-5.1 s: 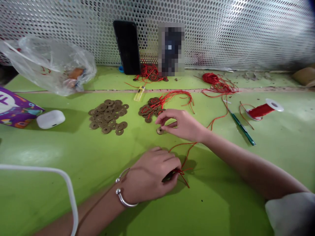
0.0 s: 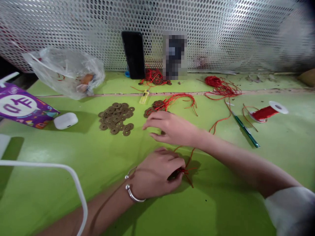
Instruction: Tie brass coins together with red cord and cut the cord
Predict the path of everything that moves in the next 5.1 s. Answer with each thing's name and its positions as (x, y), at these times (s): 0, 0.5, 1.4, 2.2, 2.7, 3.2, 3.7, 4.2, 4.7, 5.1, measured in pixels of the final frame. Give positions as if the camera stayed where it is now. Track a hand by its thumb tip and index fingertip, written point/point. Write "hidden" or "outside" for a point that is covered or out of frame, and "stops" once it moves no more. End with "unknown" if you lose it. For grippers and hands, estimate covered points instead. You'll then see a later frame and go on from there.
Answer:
bunch of brass coins tied with red cord: (176, 174) (176, 173) (172, 173) (162, 151) (164, 153) (163, 152) (164, 154) stops
brass coin: (127, 128) (125, 125) (171, 122) stops
left hand: (181, 171)/(182, 173) (180, 174)/(180, 175) (175, 171)/(178, 174) (175, 150)/(170, 154) (177, 152)/(172, 154) (174, 151)/(169, 155) (173, 154)/(170, 158) (173, 155)/(172, 158) (176, 150)/(171, 152) (177, 154)/(173, 157)
right hand: (151, 133)/(143, 129) (128, 128)/(125, 126) (176, 119)/(173, 119) (183, 143)/(179, 144) (179, 165)/(179, 167) (178, 166)/(177, 170) (181, 169)/(179, 173) (182, 168)/(182, 174) (186, 169)/(195, 174) (185, 161)/(190, 164)

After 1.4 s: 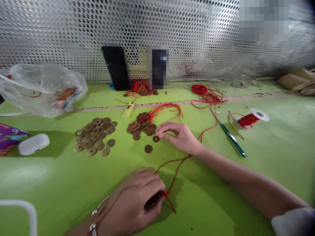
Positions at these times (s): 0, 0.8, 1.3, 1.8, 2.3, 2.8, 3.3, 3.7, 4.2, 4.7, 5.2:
bunch of brass coins tied with red cord: (155, 200) (143, 176) (144, 178) (144, 176) (146, 179) (147, 178) (145, 177) (147, 179) (150, 185) (148, 181) (146, 179)
left hand: (159, 196)/(162, 200) (157, 174)/(154, 176) (159, 175)/(154, 177) (157, 174)/(152, 177) (156, 177)/(153, 181) (156, 179)/(155, 182) (157, 173)/(153, 176) (159, 179)/(156, 181) (162, 183)/(157, 189) (159, 178)/(155, 180) (159, 175)/(153, 179)
right hand: (158, 137)/(156, 136) (161, 170)/(161, 166) (160, 193)/(162, 193) (160, 193)/(160, 196) (162, 196)/(162, 200) (164, 196)/(165, 201) (170, 195)/(179, 202) (166, 187)/(174, 189) (163, 180)/(163, 179) (159, 195)/(164, 188) (163, 192)/(166, 195)

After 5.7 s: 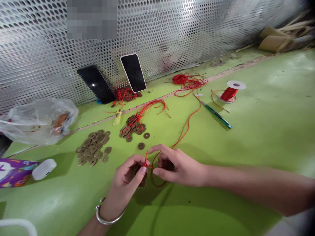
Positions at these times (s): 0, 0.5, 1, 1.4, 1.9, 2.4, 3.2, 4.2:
bunch of brass coins tied with red cord: (140, 172) (145, 173) (145, 174) (146, 173) (150, 174) (148, 172) (150, 173) (149, 170)
left hand: (150, 167)/(148, 166) (150, 169)/(151, 167) (151, 170)/(151, 171) (150, 169)/(149, 162) (152, 172)/(151, 165) (150, 169)/(153, 170) stops
right hand: (154, 176)/(147, 157) (156, 167)/(152, 166) (155, 172)/(155, 171) (157, 166)/(158, 166) (153, 173)/(157, 168) (153, 171)/(160, 165) (155, 167)/(161, 162) (155, 166)/(158, 161)

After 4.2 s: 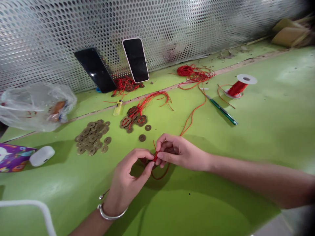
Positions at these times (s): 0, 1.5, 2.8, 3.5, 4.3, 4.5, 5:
bunch of brass coins tied with red cord: (150, 161) (149, 162) (161, 162) (162, 158) (158, 155) (159, 154) (160, 152)
left hand: (150, 162)/(154, 161) (150, 161)/(152, 161) (165, 161)/(157, 154) (163, 161)/(155, 152) (150, 153)/(145, 145) (152, 154)/(146, 145) (153, 154)/(148, 145)
right hand: (156, 158)/(159, 153) (154, 168)/(155, 160) (160, 164)/(160, 156) (160, 162)/(161, 153) (158, 153)/(159, 145) (161, 150)/(163, 144) (164, 146)/(167, 142)

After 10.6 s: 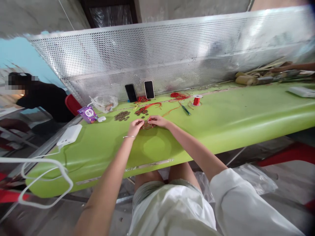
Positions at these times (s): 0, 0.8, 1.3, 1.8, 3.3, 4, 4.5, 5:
right hand: (147, 123)/(148, 123) (149, 117)/(148, 118) (149, 118)/(148, 119) (148, 121)/(148, 120) (150, 118)/(148, 115) (150, 120)/(150, 118) stops

